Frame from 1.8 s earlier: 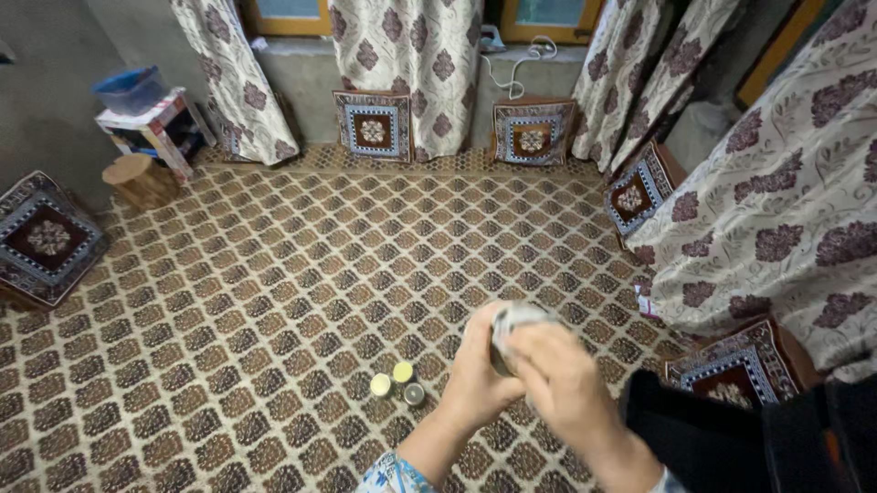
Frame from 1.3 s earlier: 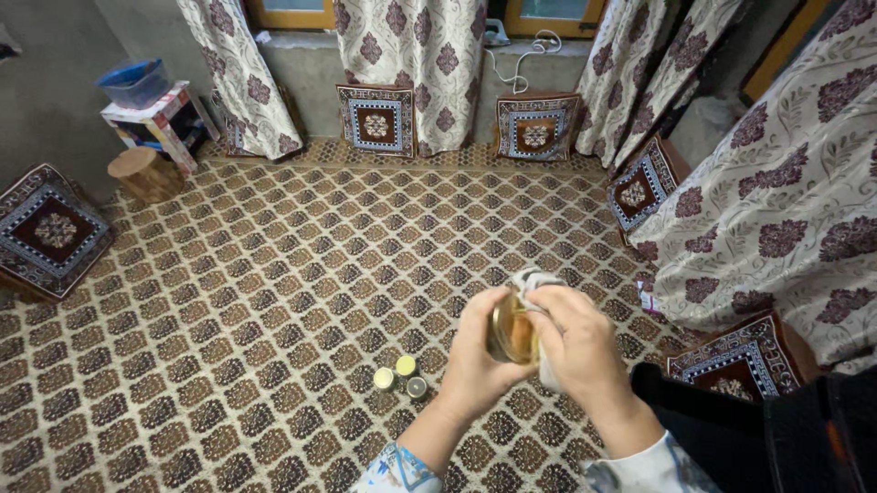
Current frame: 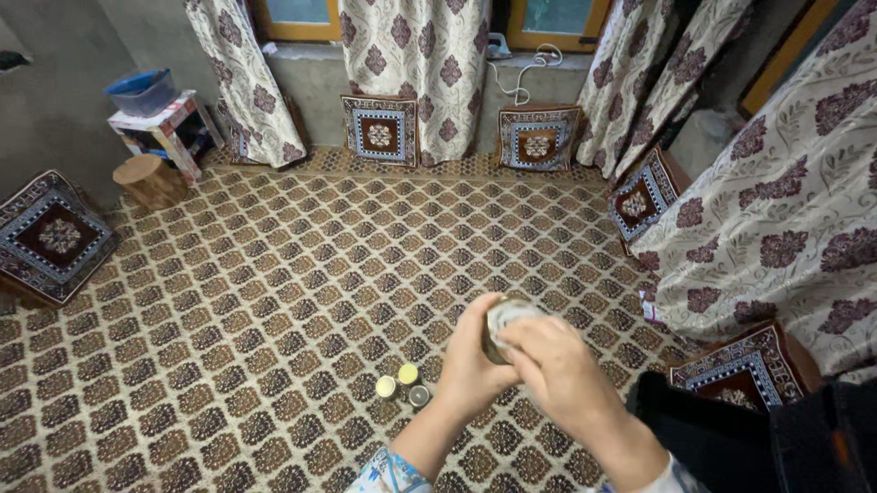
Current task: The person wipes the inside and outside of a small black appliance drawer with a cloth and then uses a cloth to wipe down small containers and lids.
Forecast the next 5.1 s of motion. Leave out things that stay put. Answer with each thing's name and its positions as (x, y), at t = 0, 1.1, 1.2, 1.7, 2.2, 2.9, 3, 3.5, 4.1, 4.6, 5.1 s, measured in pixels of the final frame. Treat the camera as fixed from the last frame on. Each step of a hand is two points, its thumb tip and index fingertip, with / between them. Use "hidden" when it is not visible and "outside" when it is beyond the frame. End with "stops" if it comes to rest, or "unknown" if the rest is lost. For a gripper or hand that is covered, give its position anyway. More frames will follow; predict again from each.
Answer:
glass jar with gold lid and pale contents: (502, 331) (508, 328) (519, 321) (526, 319) (530, 319) (506, 307) (484, 299) (441, 296) (433, 300) (428, 307) (447, 309)
light grey cloth: (511, 322) (531, 330) (544, 338) (554, 341) (558, 340) (521, 331) (503, 304) (464, 291) (451, 290) (488, 360) (470, 326)
left hand: (539, 363)/(499, 292) (501, 302)/(517, 317) (489, 307)/(516, 313) (495, 303)/(524, 308) (507, 302)/(533, 306) (492, 291)/(491, 293) (499, 294)/(483, 291) (456, 286)/(449, 282) (447, 289)/(447, 295) (396, 288)/(430, 293) (416, 289)/(447, 295)
right hand: (513, 346)/(509, 333) (547, 309)/(538, 285) (559, 298)/(543, 279) (565, 298)/(547, 278) (572, 298)/(553, 275) (538, 293)/(521, 276) (511, 300)/(514, 272) (460, 310)/(471, 273) (451, 310)/(458, 275) (479, 305)/(480, 299) (474, 278)/(464, 259)

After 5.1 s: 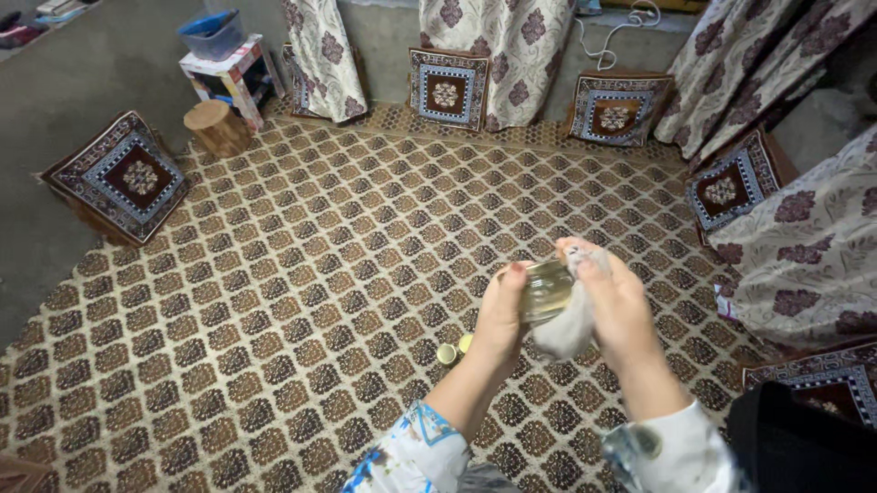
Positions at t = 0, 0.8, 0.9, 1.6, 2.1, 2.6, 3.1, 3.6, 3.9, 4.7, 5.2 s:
glass jar with gold lid and pale contents: (544, 290) (560, 284) (545, 276) (546, 289) (539, 290) (542, 294) (549, 298) (557, 307) (519, 292) (608, 306) (631, 309)
light grey cloth: (573, 312) (579, 310) (569, 323) (578, 285) (560, 309) (545, 292) (576, 294) (582, 318) (542, 282) (634, 332) (667, 339)
left hand: (516, 267)/(541, 275) (520, 286)/(521, 259) (544, 298)/(515, 251) (576, 331)/(510, 242) (567, 328)/(501, 241) (571, 331)/(518, 241) (577, 340)/(518, 251) (531, 292)/(544, 289) (531, 287)/(538, 277) (575, 284)/(608, 292) (591, 291)/(618, 302)
right hand: (585, 261)/(570, 239) (606, 269)/(574, 255) (600, 275)/(561, 261) (582, 293)/(568, 271) (563, 312)/(552, 293) (561, 304)/(545, 283) (580, 288)/(565, 267) (604, 272)/(592, 251) (551, 308)/(553, 274) (657, 283)/(638, 264) (698, 294)/(670, 274)

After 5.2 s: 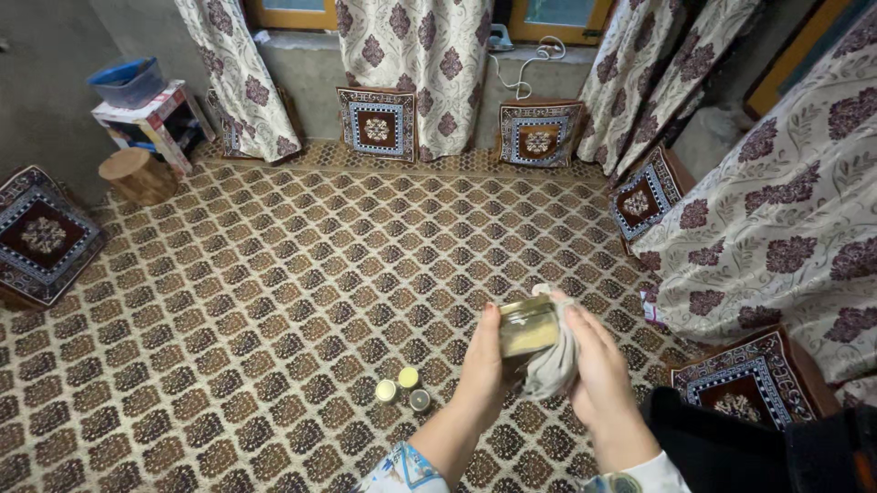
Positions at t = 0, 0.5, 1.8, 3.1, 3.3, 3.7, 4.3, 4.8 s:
glass jar with gold lid and pale contents: (528, 327) (552, 333) (514, 324) (564, 326) (558, 326) (551, 323) (543, 321) (554, 332)
light grey cloth: (555, 353) (579, 359) (537, 313) (582, 398) (602, 396) (590, 320) (553, 336) (577, 320)
left hand: (488, 313)/(518, 321) (515, 314)/(543, 323) (526, 324)/(531, 313) (602, 368)/(530, 285) (587, 367)/(511, 282) (579, 364)/(510, 283) (563, 362)/(515, 281) (574, 373)/(527, 285)
right hand: (575, 308)/(554, 291) (600, 304)/(583, 286) (556, 347)/(554, 311) (607, 331)/(567, 321) (615, 336)/(589, 330) (587, 332)/(584, 308) (556, 347)/(551, 321) (575, 329)/(574, 305)

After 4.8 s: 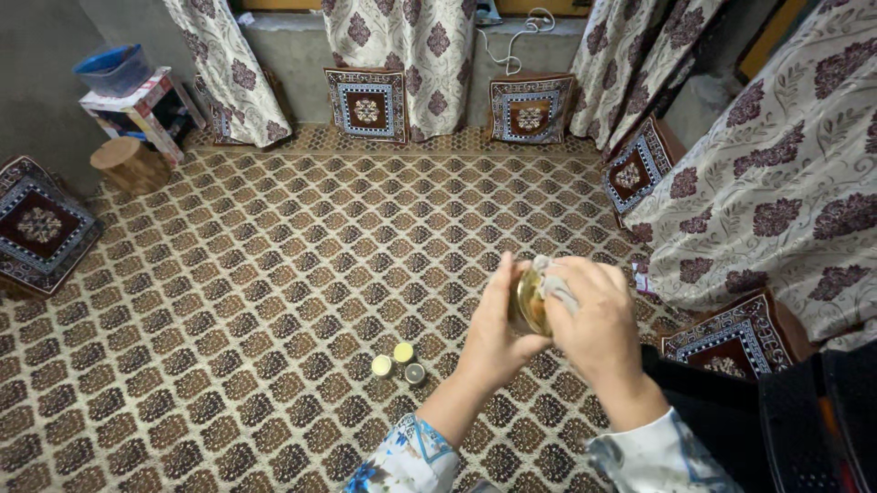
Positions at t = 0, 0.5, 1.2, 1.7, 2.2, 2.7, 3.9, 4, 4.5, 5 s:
glass jar with gold lid and pale contents: (533, 300) (528, 291) (542, 303) (518, 289) (481, 281) (439, 280) (469, 284) (477, 287) (538, 320) (653, 408)
light grey cloth: (554, 286) (554, 303) (572, 289) (537, 286) (493, 272) (446, 269) (473, 309) (487, 320) (555, 413) (639, 473)
left hand: (554, 340)/(506, 254) (552, 329)/(491, 247) (568, 347)/(519, 257) (507, 281)/(496, 267) (465, 270)/(462, 260) (446, 267)/(460, 269) (436, 269)/(460, 271) (442, 275)/(452, 262) (546, 355)/(511, 280) (603, 398)/(585, 364)
right hand: (551, 296)/(551, 271) (553, 312)/(552, 285) (563, 281)/(557, 256) (537, 270)/(535, 242) (487, 275)/(488, 241) (449, 286)/(443, 251) (480, 265)/(473, 241) (506, 270)/(494, 256) (580, 346)/(561, 343) (663, 427)/(660, 424)

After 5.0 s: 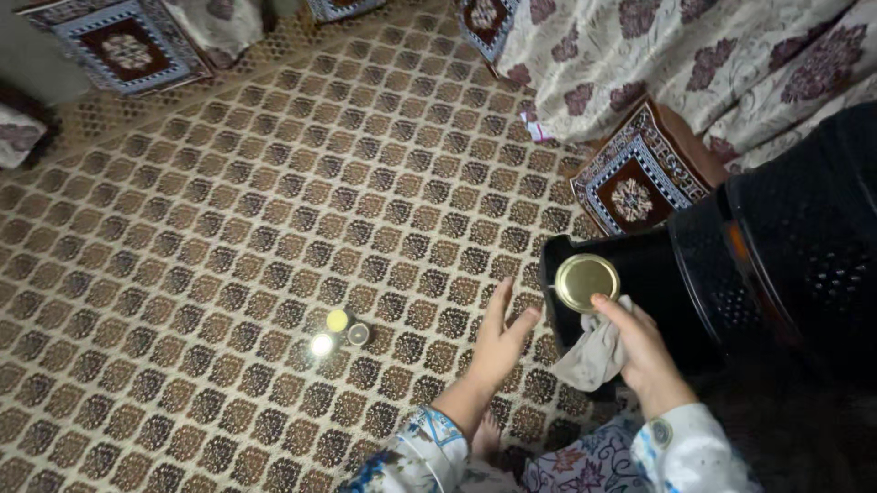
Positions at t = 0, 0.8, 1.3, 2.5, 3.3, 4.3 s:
glass jar with gold lid and pale contents: (586, 283) (561, 287) (590, 292) stops
glass jar with gold lid and dark contents: (337, 322) (337, 322) (337, 322) (373, 325) (295, 329) (314, 352)
light grey cloth: (593, 352) (578, 332) (600, 298) (388, 328) (325, 329) (338, 350)
left hand: (536, 308)/(508, 274) (520, 309)/(516, 306) (520, 318)/(517, 308) (360, 362)/(366, 356) (291, 324)/(306, 306) (279, 334)/(324, 312)
right hand: (600, 299)/(597, 295) (574, 298)/(578, 302) (607, 272)/(612, 266) (376, 331)/(382, 308) (316, 345)/(305, 297) (321, 346)/(328, 325)

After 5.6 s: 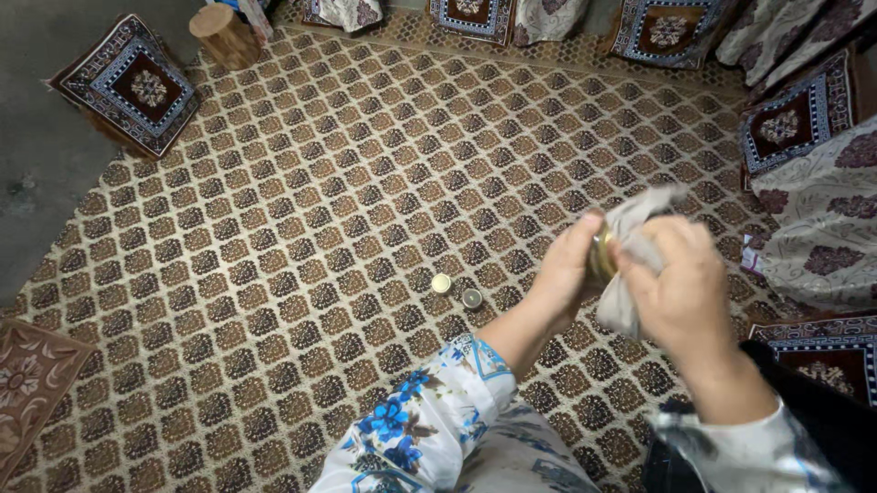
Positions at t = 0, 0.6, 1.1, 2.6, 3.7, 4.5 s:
glass jar with gold lid and dark contents: (600, 252) (624, 240) (614, 248) (601, 245) (580, 244) (622, 247)
light grey cloth: (630, 257) (666, 255) (660, 241) (656, 240) (648, 226) (653, 267)
left hand: (593, 212)/(620, 230) (579, 219)/(614, 226) (623, 245)/(616, 239) (620, 242)/(607, 240) (595, 229)/(600, 237) (600, 224)/(632, 240)
right hand: (624, 257)/(635, 242) (671, 206)/(672, 205) (674, 226)/(693, 202) (664, 245)/(680, 217) (622, 254)/(633, 222) (671, 242)/(650, 224)

